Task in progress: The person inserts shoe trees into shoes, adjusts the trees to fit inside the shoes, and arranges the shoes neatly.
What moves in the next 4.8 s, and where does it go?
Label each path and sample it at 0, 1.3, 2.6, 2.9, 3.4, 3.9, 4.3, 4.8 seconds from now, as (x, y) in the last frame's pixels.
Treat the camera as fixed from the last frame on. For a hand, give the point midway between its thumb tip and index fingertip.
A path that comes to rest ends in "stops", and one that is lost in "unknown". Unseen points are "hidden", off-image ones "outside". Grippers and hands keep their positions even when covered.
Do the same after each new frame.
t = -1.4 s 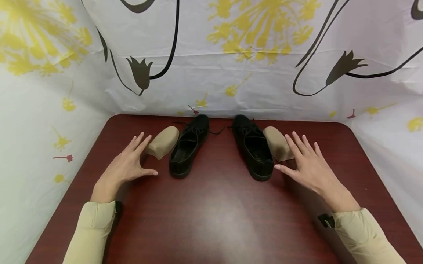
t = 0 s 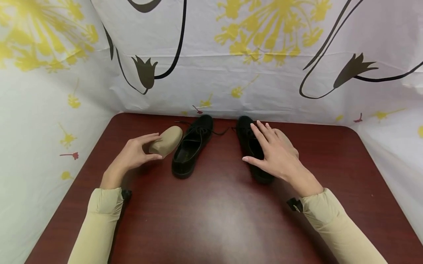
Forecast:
left hand: (166, 148) (168, 147) (168, 142) stops
right hand: (252, 141) (226, 138) (213, 139) (211, 140) (208, 138) (203, 136) stops

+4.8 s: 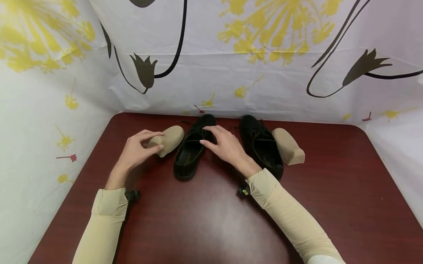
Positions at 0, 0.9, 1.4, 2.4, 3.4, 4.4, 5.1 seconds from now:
beige shoe tree: (168, 140) (167, 140) (168, 142) (167, 146) (171, 153) (174, 159) (180, 158)
left hand: (168, 141) (166, 140) (166, 142) (165, 149) (167, 155) (171, 159) (179, 159)

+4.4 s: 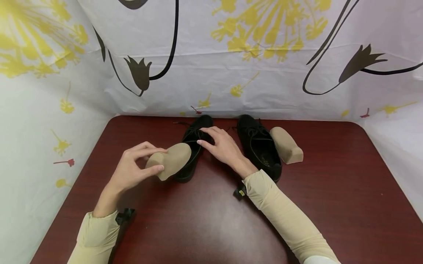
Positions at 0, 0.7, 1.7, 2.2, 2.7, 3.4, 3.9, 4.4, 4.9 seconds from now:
beige shoe tree: (171, 160) (177, 159) (181, 157) (183, 154) (183, 153) (184, 152) (184, 151) stops
left hand: (169, 160) (176, 160) (181, 157) (182, 154) (184, 153) (186, 149) (186, 147) (190, 145) (189, 145)

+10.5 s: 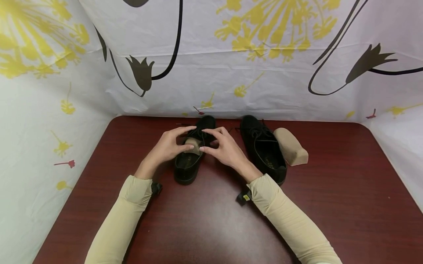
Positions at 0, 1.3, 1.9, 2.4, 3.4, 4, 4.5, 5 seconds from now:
beige shoe tree: (193, 145) (189, 147) (181, 147) (171, 148) (157, 146) (150, 144) (145, 143) (140, 142)
black lace-up shoe: (194, 148) (190, 150) (182, 150) (172, 150) (158, 149) (152, 147) (146, 146) (142, 145)
left hand: (199, 137) (191, 139) (183, 140) (171, 140) (157, 139) (150, 136) (144, 136) (140, 134)
right hand: (205, 139) (201, 139) (193, 140) (181, 139) (166, 141) (159, 140) (153, 139) (149, 138)

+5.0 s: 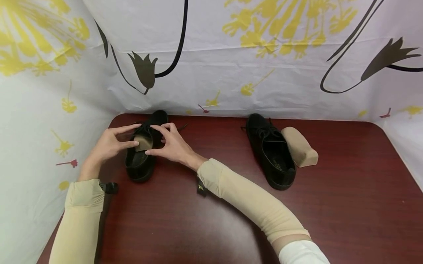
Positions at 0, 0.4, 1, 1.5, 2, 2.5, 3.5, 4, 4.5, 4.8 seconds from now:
left hand: (143, 134) (141, 132) (139, 131) (140, 132) (141, 129) (144, 125) (154, 129) (160, 133) (168, 139) (174, 141)
right hand: (152, 138) (149, 137) (148, 137) (149, 138) (155, 138) (162, 138) (178, 148) (186, 147) (194, 149) (197, 151)

